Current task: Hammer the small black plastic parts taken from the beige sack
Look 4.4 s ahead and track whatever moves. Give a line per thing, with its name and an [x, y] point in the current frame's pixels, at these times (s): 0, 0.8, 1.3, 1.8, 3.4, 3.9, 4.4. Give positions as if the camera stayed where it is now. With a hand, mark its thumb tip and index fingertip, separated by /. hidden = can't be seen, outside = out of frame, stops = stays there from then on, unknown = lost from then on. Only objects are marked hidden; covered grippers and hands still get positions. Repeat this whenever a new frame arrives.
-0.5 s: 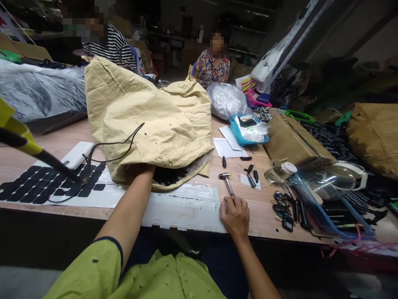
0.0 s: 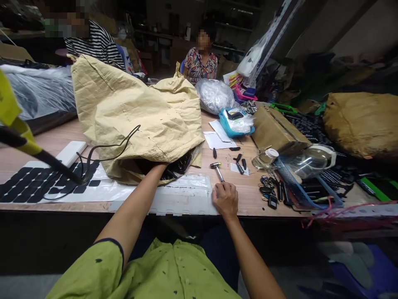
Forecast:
small hammer with yellow-tipped head: [220, 176] [220, 175] [223, 176] [209, 204] [223, 185] stops
small black plastic part: hidden hidden [184, 191] [186, 191] [194, 231] hidden hidden
right hand: [216, 189]/[215, 188] [217, 186]/[217, 179] [224, 183]/[222, 180] [209, 216]/[207, 203] [226, 194]/[221, 184] stops

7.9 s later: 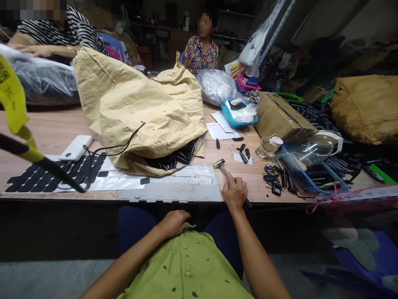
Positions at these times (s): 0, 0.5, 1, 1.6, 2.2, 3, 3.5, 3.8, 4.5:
small hammer with yellow-tipped head: [226, 174] [226, 174] [225, 174] [225, 175] [207, 193] [208, 193] [204, 195] stops
small black plastic part: hidden hidden [177, 173] [189, 181] stops
left hand: [186, 223]/[191, 216] [172, 165]/[168, 168] [177, 176]/[176, 174] [185, 184]/[186, 180] [184, 185]/[186, 181] [184, 188]/[187, 181] [187, 186]/[188, 182] stops
right hand: [228, 182]/[225, 173] [229, 182]/[226, 172] [228, 182]/[225, 172] [228, 181]/[226, 173] [208, 198]/[204, 189] [209, 199]/[205, 191] [206, 202]/[201, 190] stops

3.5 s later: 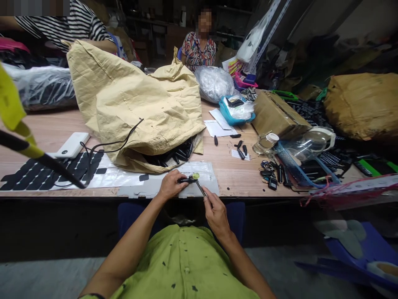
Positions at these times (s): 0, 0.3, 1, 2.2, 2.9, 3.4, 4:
small hammer with yellow-tipped head: [203, 191] [199, 190] [200, 190] [223, 173] [222, 173] [222, 173] [203, 187]
left hand: [185, 183]/[186, 179] [185, 182]/[186, 178] [185, 181]/[187, 178] [185, 219]/[189, 214] [176, 159]/[173, 161] [184, 184]/[187, 179] [187, 183]/[187, 178]
right hand: [205, 198]/[200, 187] [203, 198]/[196, 186] [205, 198]/[198, 186] [226, 180]/[223, 171] [225, 180]/[223, 171] [226, 179]/[224, 172] [207, 195]/[201, 183]

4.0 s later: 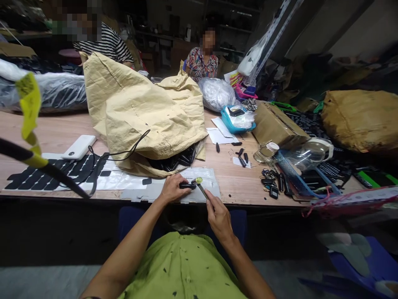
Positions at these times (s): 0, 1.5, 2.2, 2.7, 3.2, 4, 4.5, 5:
small hammer with yellow-tipped head: [205, 194] [225, 182] [225, 179] [223, 179] [223, 179] [223, 179] [223, 178] [201, 193]
left hand: [188, 189]/[188, 184] [188, 190]/[188, 185] [181, 228]/[185, 220] unknown
right hand: [208, 201]/[202, 190] [226, 187]/[222, 178] [228, 184]/[224, 176] [227, 184]/[224, 176] [226, 185]/[224, 177] [226, 184]/[223, 176] [227, 183]/[223, 175] [204, 199]/[198, 188]

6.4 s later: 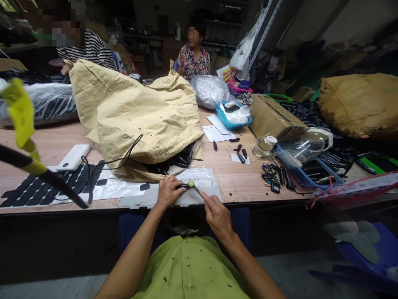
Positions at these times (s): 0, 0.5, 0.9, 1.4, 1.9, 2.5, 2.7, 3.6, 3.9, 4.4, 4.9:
small hammer with yellow-tipped head: [200, 194] [219, 177] [218, 176] [219, 177] [219, 177] [220, 177] [220, 178] [222, 179] [222, 182] stops
small black plastic part: hidden hidden hidden hidden [175, 181] [193, 185] [193, 186] [195, 190] [196, 194] [193, 198] [194, 199]
left hand: [184, 187]/[185, 183] [187, 194]/[188, 191] [184, 228]/[186, 221] [164, 169]/[155, 173] [175, 184]/[173, 189] [190, 189]/[191, 185] [191, 190]/[191, 184] [193, 193]/[194, 188] [193, 195]/[194, 190] [192, 201]/[191, 195] [192, 201]/[192, 196]
right hand: [207, 201]/[198, 190] [222, 180]/[218, 174] [222, 181]/[218, 174] [222, 181]/[219, 175] [222, 181]/[219, 175] [223, 181]/[221, 175] [223, 181]/[221, 176] [225, 183]/[223, 178] [224, 186]/[224, 180] [225, 190]/[223, 181] [225, 189]/[223, 181]

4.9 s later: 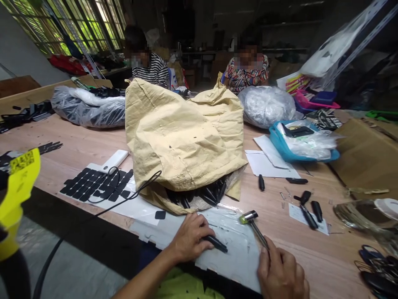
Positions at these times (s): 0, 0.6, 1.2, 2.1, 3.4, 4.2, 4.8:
small hammer with yellow-tipped head: [262, 239] [271, 235] [264, 226] [226, 256] [265, 226] [265, 229] [265, 226]
small black plastic part: [216, 243] [225, 240] [218, 229] [219, 229] hidden hidden hidden
small black plastic part: hidden hidden hidden hidden hidden [195, 195] [212, 218]
left hand: [214, 245]/[215, 237] [222, 244]/[224, 233] [215, 231]/[218, 224] [215, 230]/[215, 225] [203, 269]/[210, 258] [191, 195]/[194, 194] [212, 222]/[213, 216]
right hand: [267, 249]/[266, 235] [272, 245]/[272, 235] [268, 234]/[265, 226] [232, 269]/[224, 243] [271, 236]/[264, 220] stops

